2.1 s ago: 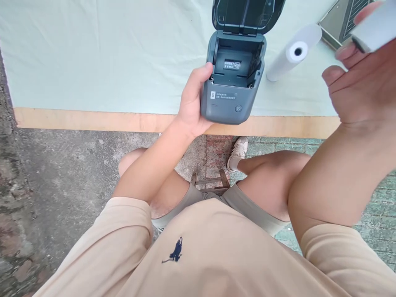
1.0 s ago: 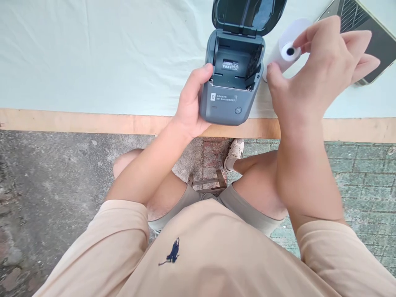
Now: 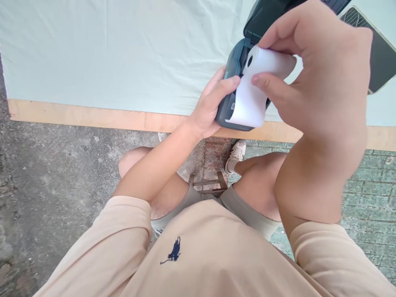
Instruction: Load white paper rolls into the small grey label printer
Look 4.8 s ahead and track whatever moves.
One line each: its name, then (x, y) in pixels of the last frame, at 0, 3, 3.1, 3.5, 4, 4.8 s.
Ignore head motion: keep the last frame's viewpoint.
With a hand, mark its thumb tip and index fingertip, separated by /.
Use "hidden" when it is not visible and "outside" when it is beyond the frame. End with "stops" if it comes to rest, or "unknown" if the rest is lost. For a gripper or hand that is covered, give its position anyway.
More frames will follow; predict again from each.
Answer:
grey label printer: (241, 78) (251, 74) (252, 76) (247, 81) (251, 82) (253, 89)
white paper roll with narrow core: (269, 66) (256, 73) (257, 75) (259, 86) (288, 130) (329, 192)
left hand: (237, 77)/(248, 70) (220, 62)/(251, 65) (223, 62)/(251, 66) (242, 79)/(255, 71) (235, 69)/(264, 74) (236, 68)/(264, 43)
right hand: (259, 84)/(261, 48) (260, 77)/(259, 51) (258, 79)/(259, 55) (267, 87)/(258, 67) unknown

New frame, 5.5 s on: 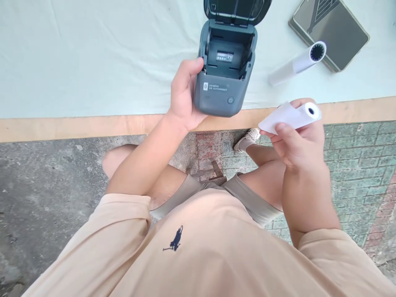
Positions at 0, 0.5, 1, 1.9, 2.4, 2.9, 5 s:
grey label printer: (226, 64) (215, 54) (216, 58) (222, 62) (226, 62) (232, 69) (228, 64)
white paper roll with narrow core: (294, 117) (265, 70) (254, 77) stops
white paper roll with wide black core: (298, 64) (298, 64) (298, 64) (239, 54) (227, 71) (227, 101) (345, 47)
left hand: (201, 55)/(224, 56) (190, 58)/(212, 46) (192, 58)/(211, 45) (211, 67)/(217, 51) (218, 73)/(219, 51) (215, 70)/(223, 54) (201, 60)/(224, 56)
right hand: (280, 127)/(288, 113) (252, 93)/(279, 58) unknown

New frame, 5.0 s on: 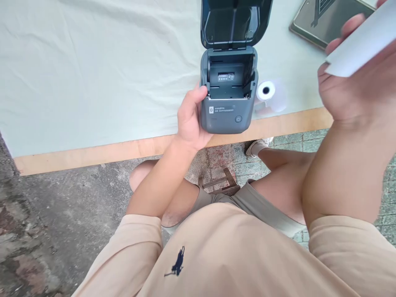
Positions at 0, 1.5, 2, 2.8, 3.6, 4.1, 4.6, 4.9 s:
grey label printer: (228, 84) (220, 82) (231, 87) (230, 80) (236, 92) (236, 90) (241, 93) (242, 95)
white paper roll with narrow core: (265, 95) (261, 78) (248, 88) (229, 103) (234, 118) (230, 116) (250, 80) (250, 96)
white paper roll with wide black core: (362, 43) hidden hidden (309, 77) stops
left hand: (201, 85)/(223, 78) (194, 82)/(217, 79) (218, 91)/(225, 75) (205, 83)/(219, 76) (217, 86)/(232, 73) (209, 85)/(226, 88) (203, 82)/(226, 92) (210, 83)/(233, 83)
right hand: outside/(363, 6) (260, 88)/(265, 75) unknown

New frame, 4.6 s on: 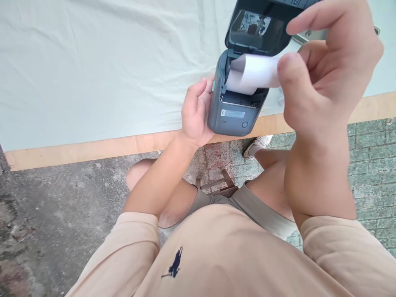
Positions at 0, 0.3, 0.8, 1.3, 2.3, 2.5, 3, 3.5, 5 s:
white paper roll with narrow core: (249, 74) (248, 91) (249, 96) hidden hidden hidden hidden hidden (322, 65)
white paper roll with wide black core: (304, 70) (304, 70) (304, 70) (304, 70) (302, 77) (302, 77) hidden (265, 76) (236, 118)
left hand: (203, 77)/(225, 88) (210, 77)/(232, 79) (214, 79)/(243, 68) (198, 72)/(227, 71) (201, 74)/(232, 70) (200, 74)/(232, 70) (204, 75)/(236, 69) (206, 72)/(231, 71) (227, 88)/(233, 78)
right hand: (286, 62)/(277, 44) (264, 84)/(256, 78) (259, 104)/(252, 75) unknown

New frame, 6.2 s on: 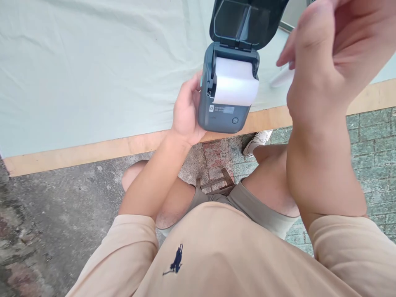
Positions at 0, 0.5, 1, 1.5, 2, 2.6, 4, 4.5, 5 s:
grey label printer: (229, 83) (228, 83) (216, 75) (216, 75) (217, 75) (224, 77) (220, 78) (228, 74) (225, 83)
white paper roll with narrow core: (283, 78) (283, 78) (283, 78) (283, 78) (301, 57) (222, 125) (213, 82) (224, 96) (222, 107)
white paper roll with wide black core: (235, 79) (236, 80) (282, 51) (261, 95) stops
left hand: (197, 73)/(218, 74) (209, 83)/(222, 70) (191, 74)/(210, 71) (191, 74)/(214, 69) (192, 75)/(215, 70) (210, 83)/(213, 68) (201, 77)/(220, 68) (224, 103)/(218, 67) unknown
right hand: (301, 19)/(282, 38) (252, 81)/(237, 61) (277, 81)/(279, 56) (272, 109)/(272, 76) (297, 78)/(316, 44) (241, 133)/(224, 112) (233, 108)/(231, 99) (280, 65)/(260, 48) (228, 95)/(220, 43)

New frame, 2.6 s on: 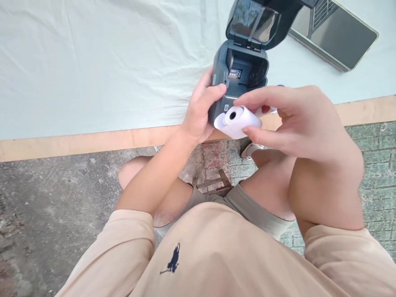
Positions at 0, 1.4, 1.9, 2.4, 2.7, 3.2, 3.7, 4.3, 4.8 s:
grey label printer: (240, 76) (235, 76) (244, 73) (240, 82) (235, 79) (238, 75) (236, 75) (234, 71) (232, 74)
white paper roll with narrow core: (241, 121) (236, 78) (241, 94) (235, 105) (232, 111) (234, 107) (247, 61) (289, 51) (319, 43)
left hand: (225, 80)/(230, 65) (218, 73)/(235, 67) (237, 102)/(233, 66) unknown
right hand: (250, 132)/(237, 110) (246, 107)/(244, 98) (301, 68)/(279, 50) (242, 94)/(239, 41) (241, 94)/(233, 42) (245, 108)/(238, 43) (272, 63)/(262, 58) unknown

